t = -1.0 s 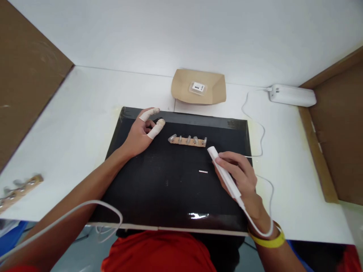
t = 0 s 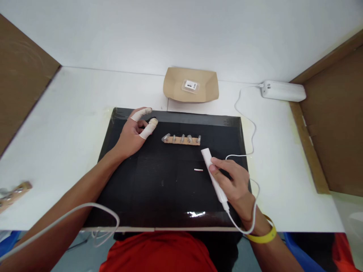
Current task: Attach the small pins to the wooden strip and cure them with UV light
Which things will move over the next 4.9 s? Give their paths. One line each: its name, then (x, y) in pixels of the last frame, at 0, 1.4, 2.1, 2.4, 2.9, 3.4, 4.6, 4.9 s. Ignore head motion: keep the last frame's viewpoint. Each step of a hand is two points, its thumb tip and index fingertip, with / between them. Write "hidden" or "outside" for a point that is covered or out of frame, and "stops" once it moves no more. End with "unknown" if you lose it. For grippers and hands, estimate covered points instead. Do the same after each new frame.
white corded UV light pen: (214, 176) (234, 161) (231, 162) stops
left hand: (158, 121)/(154, 112) (180, 150)/(187, 134) (185, 151)/(188, 130) (190, 147)/(191, 133) (200, 145)/(198, 137) (198, 147)/(200, 131) (194, 143)/(196, 137) (193, 146)/(202, 134)
right hand: (214, 166)/(207, 164) (217, 159)/(224, 155) stops

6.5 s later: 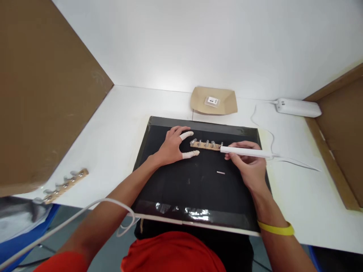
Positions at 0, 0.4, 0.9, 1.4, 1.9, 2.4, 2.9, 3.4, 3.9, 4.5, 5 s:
white corded UV light pen: (246, 152) (252, 146) (253, 147) (252, 148) (257, 147) (254, 148) (256, 147) (260, 147) (266, 147) (265, 146) (252, 154)
left hand: (195, 152)/(193, 134) (195, 152)/(193, 134) (192, 148)/(190, 141) (190, 149)/(190, 144) stops
right hand: (228, 152)/(240, 145) (238, 148)/(249, 142) (235, 148)/(246, 144) (235, 150)/(243, 145) (239, 146)/(248, 143) (238, 148)/(244, 144) (240, 148)/(247, 143) (244, 150)/(250, 144) (249, 149)/(255, 145) (248, 149)/(255, 145) (235, 152)/(241, 148)

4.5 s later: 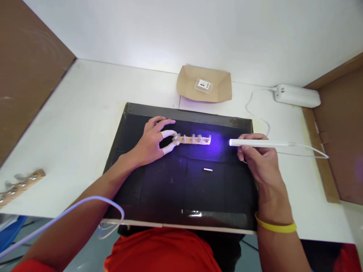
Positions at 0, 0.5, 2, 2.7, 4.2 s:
white corded UV light pen: (259, 143) (243, 152) (201, 113) (193, 118) (191, 116)
right hand: (240, 145)/(247, 140) (224, 148)/(232, 143) (204, 128)/(209, 126) (201, 132)/(201, 127) (195, 131)/(200, 120)

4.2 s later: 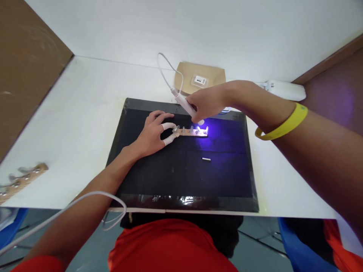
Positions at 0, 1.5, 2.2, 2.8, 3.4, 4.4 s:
white corded UV light pen: (189, 109) (209, 100) (221, 101) (235, 153) (227, 157) (222, 161)
left hand: (174, 132)/(175, 129) (175, 133)/(176, 129) (174, 133)/(176, 129) (174, 132)/(175, 128) (175, 132)/(176, 128) (175, 145)/(176, 121)
right hand: (193, 123)/(197, 113) (204, 113)/(218, 111) (212, 114)/(223, 110) (219, 148)/(228, 145) (214, 149)/(221, 148) (210, 152)/(218, 153)

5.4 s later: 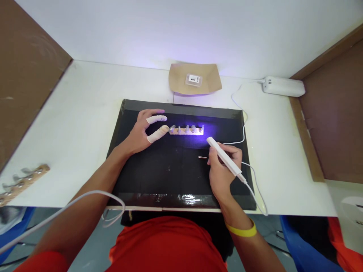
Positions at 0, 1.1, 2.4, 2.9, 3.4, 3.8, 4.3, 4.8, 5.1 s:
white corded UV light pen: (223, 156) (227, 133) (237, 132) stops
right hand: (212, 146)/(220, 148) (209, 135)/(214, 130) (218, 132)/(228, 130) (220, 131)/(230, 130) stops

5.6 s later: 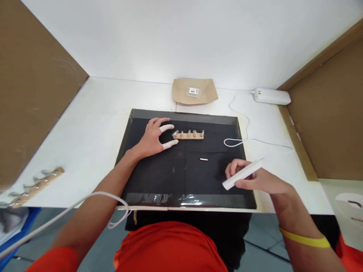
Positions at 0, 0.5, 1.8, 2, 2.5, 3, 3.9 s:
white corded UV light pen: (242, 175) (243, 167) (242, 145) stops
wooden strip with five pins: (188, 136) (188, 136) (189, 137) (187, 137) (187, 138) (187, 141) (266, 201)
left hand: (175, 141)/(174, 128) (173, 138)/(174, 132) (172, 137)/(172, 134) (171, 138)/(171, 136) (170, 140)/(172, 136) (172, 142)/(174, 132) (168, 127)/(169, 122)
right hand: (233, 185)/(232, 176) (237, 169)/(244, 175) (281, 149)/(287, 141) (287, 158)/(290, 148) (203, 142)/(201, 134) (202, 144)/(201, 144) (285, 221)/(286, 218)

